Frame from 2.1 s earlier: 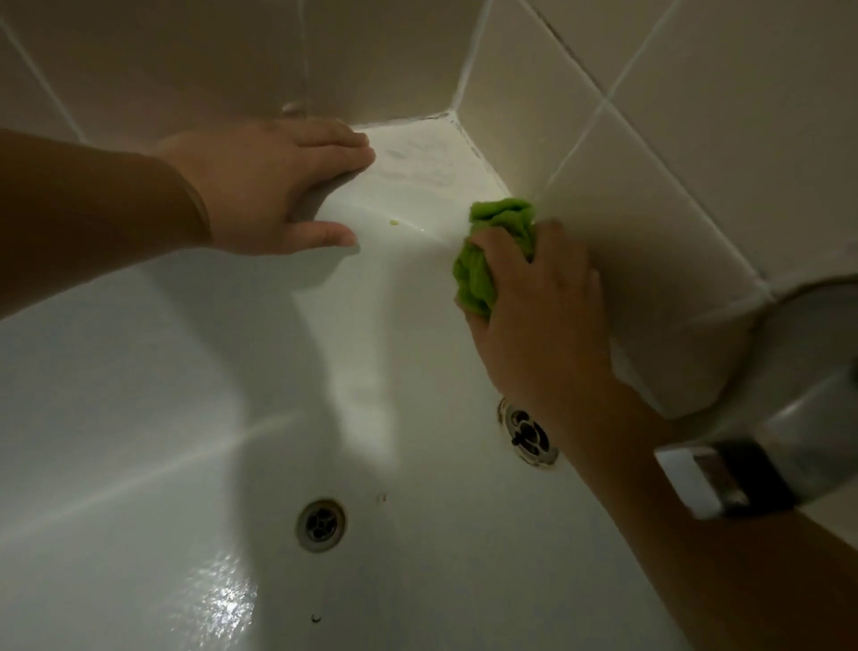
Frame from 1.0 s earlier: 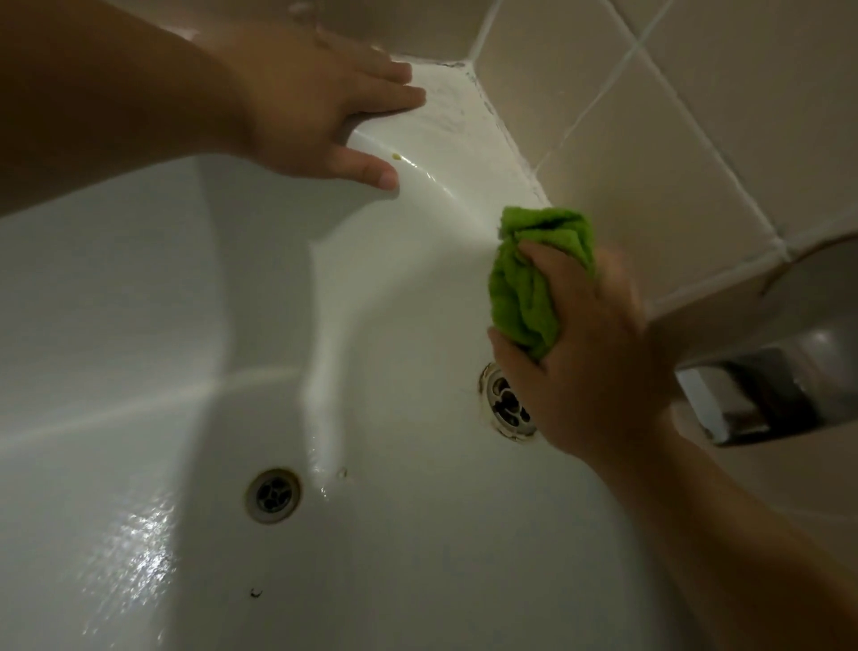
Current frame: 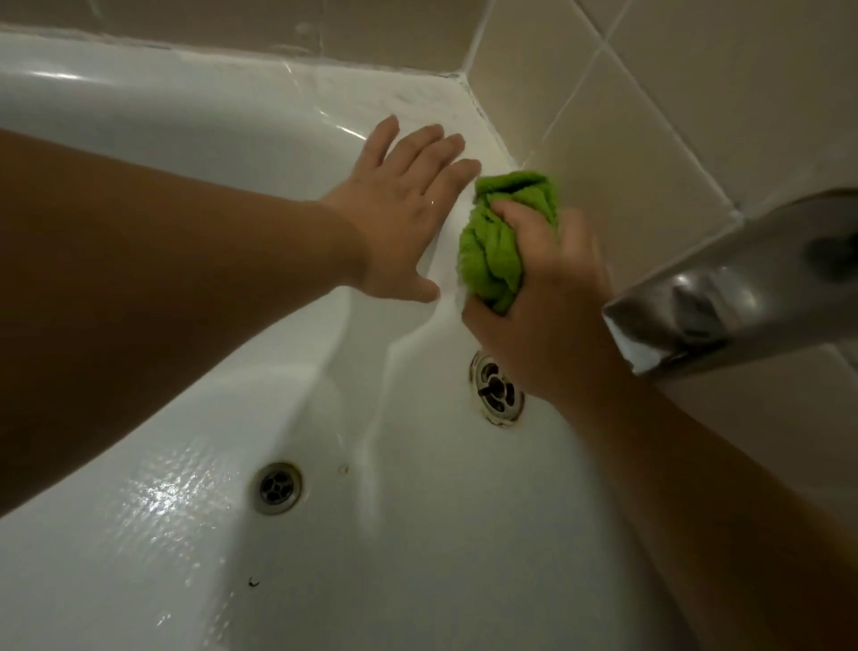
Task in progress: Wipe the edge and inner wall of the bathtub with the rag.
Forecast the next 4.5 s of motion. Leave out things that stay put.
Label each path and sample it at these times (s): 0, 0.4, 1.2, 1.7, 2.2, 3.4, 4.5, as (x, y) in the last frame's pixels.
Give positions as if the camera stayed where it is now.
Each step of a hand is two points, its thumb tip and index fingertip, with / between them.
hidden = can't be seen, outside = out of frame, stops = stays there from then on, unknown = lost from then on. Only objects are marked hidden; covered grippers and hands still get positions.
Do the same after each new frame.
green rag: (503, 238) (537, 297) (650, 501) (638, 492) (622, 463) outside outside
left hand: (445, 288)/(468, 152) (488, 322)/(503, 181) (585, 400)/(578, 265) (617, 433)/(604, 317) (630, 450)/(617, 347) (592, 530)/(607, 348) outside/(703, 536)
right hand: (483, 286)/(496, 210) (499, 343)/(523, 353) (602, 553)/(641, 457) (609, 545)/(637, 483) (593, 519)/(626, 442) outside/(727, 598) outside

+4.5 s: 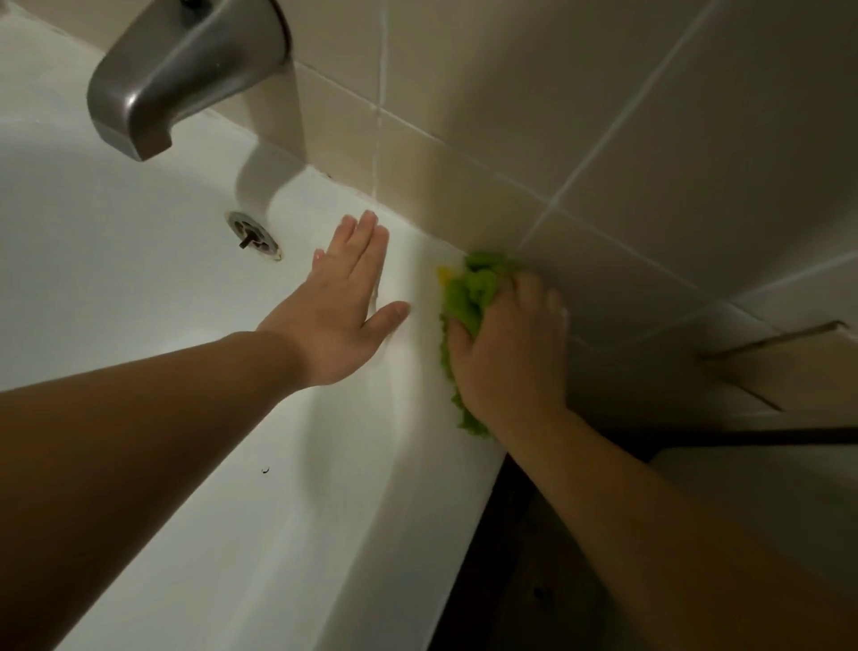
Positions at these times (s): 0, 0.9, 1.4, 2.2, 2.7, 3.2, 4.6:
green rag: (475, 315) (461, 327) (465, 328) (488, 315) (484, 320) (448, 277) (440, 290)
left hand: (403, 298)/(377, 223) (398, 326)/(375, 245) (425, 361)/(380, 290) (494, 418)/(406, 360) (507, 442)/(390, 348) (509, 443)/(392, 346) (506, 446)/(387, 356)
right hand: (454, 309)/(474, 302) (452, 331)/(463, 308) (456, 342)/(467, 293) (492, 354)/(485, 295) (474, 354)/(483, 319) (460, 304)/(464, 282) (463, 307)/(460, 292)

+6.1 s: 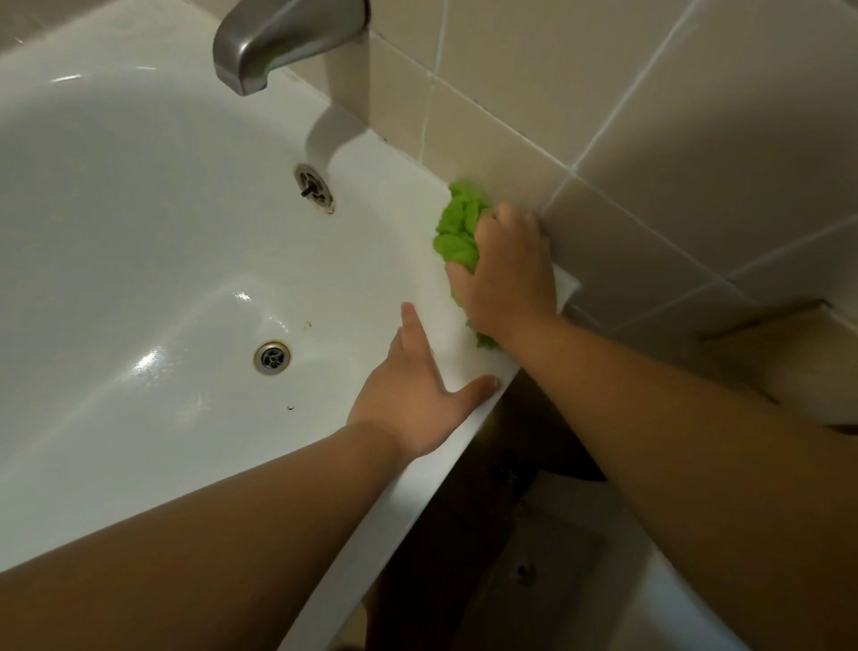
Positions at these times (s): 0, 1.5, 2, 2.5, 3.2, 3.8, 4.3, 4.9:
green rag: (461, 236) (471, 245) (472, 246) (505, 266) (505, 288) (450, 293) (367, 370) (356, 406)
left hand: (502, 374)/(408, 292) (482, 404)/(413, 317) (485, 409)/(419, 320) (479, 409)/(405, 321) (443, 413)/(397, 362) (423, 408)/(392, 381) (382, 412)/(389, 422) (324, 484)/(327, 477)
right hand: (455, 262)/(476, 257) (465, 244)/(481, 256) (467, 252)/(486, 263) (495, 270)/(510, 276) (487, 313)/(506, 310) (443, 321)/(458, 308) (374, 393)/(374, 372) (351, 428)/(366, 409)

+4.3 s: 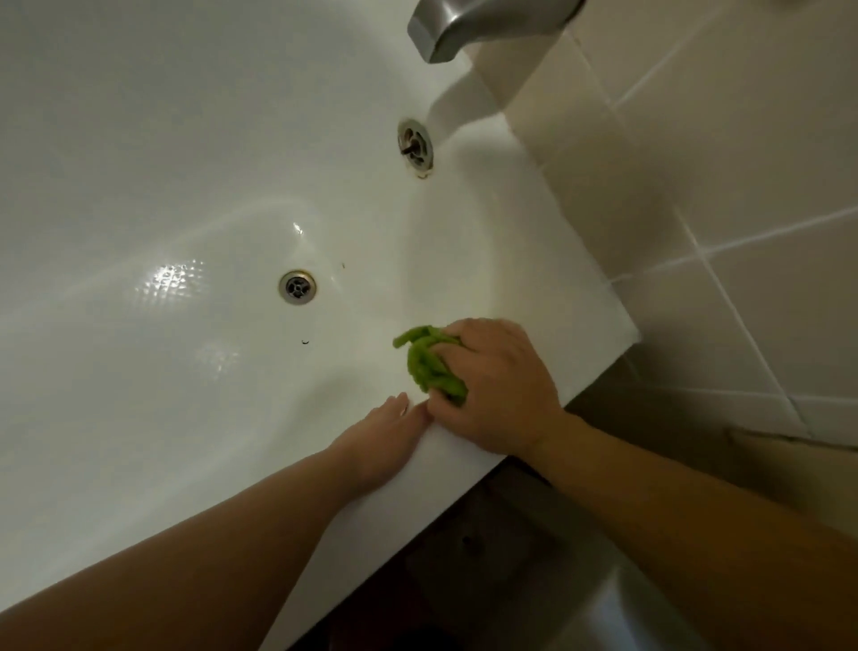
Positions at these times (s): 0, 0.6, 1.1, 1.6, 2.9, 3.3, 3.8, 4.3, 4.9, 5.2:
green rag: (434, 360) (404, 382) (387, 387) (351, 395) (352, 429) (290, 453) (321, 431) (296, 453) (291, 442) (235, 469)
left hand: (431, 398)/(422, 401) (350, 440)/(347, 429) (326, 444)/(316, 435) (326, 441)/(310, 428) (279, 487)/(284, 477) (245, 545)/(238, 526) outside/(155, 595) outside/(138, 617) outside/(116, 632) outside/(113, 640)
right hand: (437, 385)/(439, 363) (398, 404)/(408, 386) (387, 403)/(397, 388) (359, 406)/(362, 395) (359, 460)/(375, 440) (290, 474)/(306, 447) (319, 455)/(330, 428) (301, 482)/(309, 456) (301, 459)/(301, 431) (240, 492)/(247, 463)

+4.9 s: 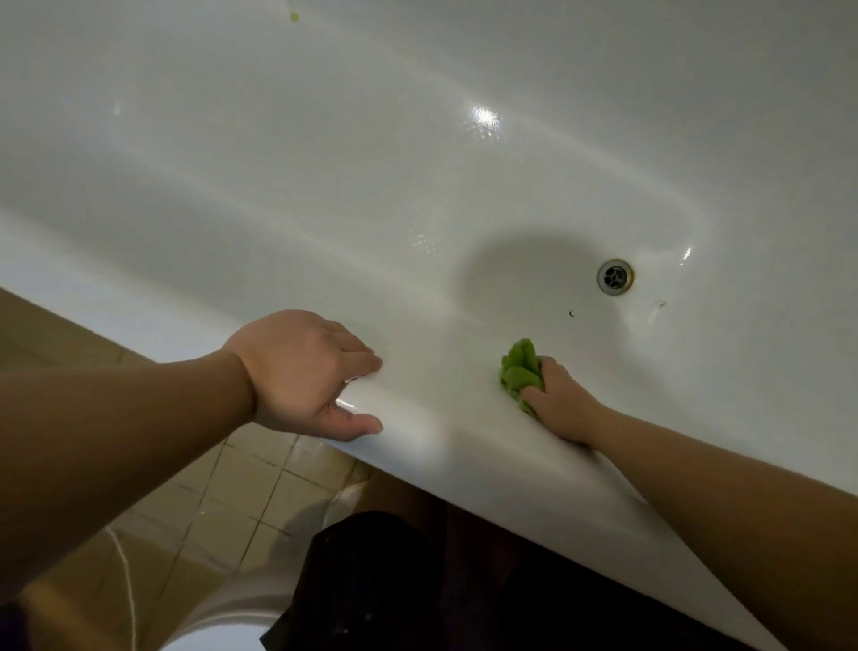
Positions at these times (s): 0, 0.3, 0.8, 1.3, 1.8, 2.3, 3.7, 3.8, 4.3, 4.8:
green rag: (521, 372) (468, 336) (498, 336) (510, 374) (434, 368) (355, 317) (334, 285) (357, 308) (346, 283) (298, 285)
left hand: (375, 421)/(385, 357) (377, 421)/(381, 359) (374, 424)/(380, 368) (378, 419)/(370, 371) (327, 388)/(338, 336) (274, 384)/(302, 312) (267, 370)/(268, 327) (264, 370)/(275, 325) (251, 356)/(244, 318) (197, 329)/(206, 288)
right hand: (520, 392)/(528, 372) (459, 353)/(470, 339) (486, 353)/(503, 336) (505, 397)/(507, 384) (432, 391)/(433, 382) (342, 330)/(354, 332) (322, 300)/(334, 297) (345, 329)/(354, 321) (337, 293)/(348, 301) (279, 292)/(300, 299)

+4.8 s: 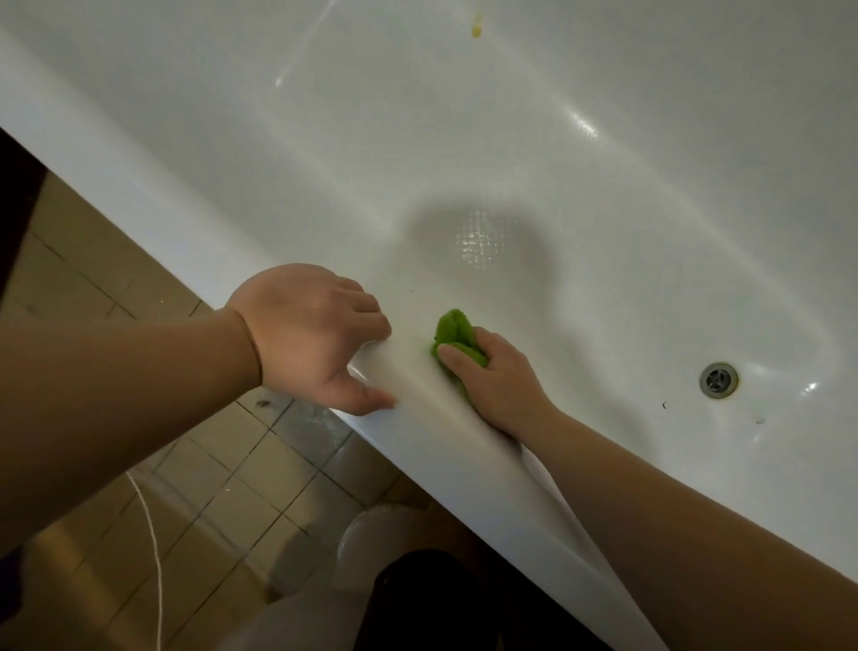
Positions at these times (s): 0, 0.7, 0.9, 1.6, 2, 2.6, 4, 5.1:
green rag: (457, 341) (387, 289) (412, 287) (415, 313) (483, 324) (476, 333) (414, 292) (311, 213)
left hand: (393, 394)/(379, 330) (340, 355)/(337, 290) (322, 352)/(337, 280) (321, 346)/(327, 288) (297, 315)/(308, 270) (304, 305)/(300, 263) (250, 268)/(273, 228) (186, 218)/(202, 170)
right hand: (441, 346)/(451, 353) (366, 305)/(403, 308) (401, 285)/(414, 269) (402, 329)/(419, 285) (464, 331)/(494, 319) (460, 345)/(480, 330) (397, 298)/(414, 294) (296, 226)/(305, 212)

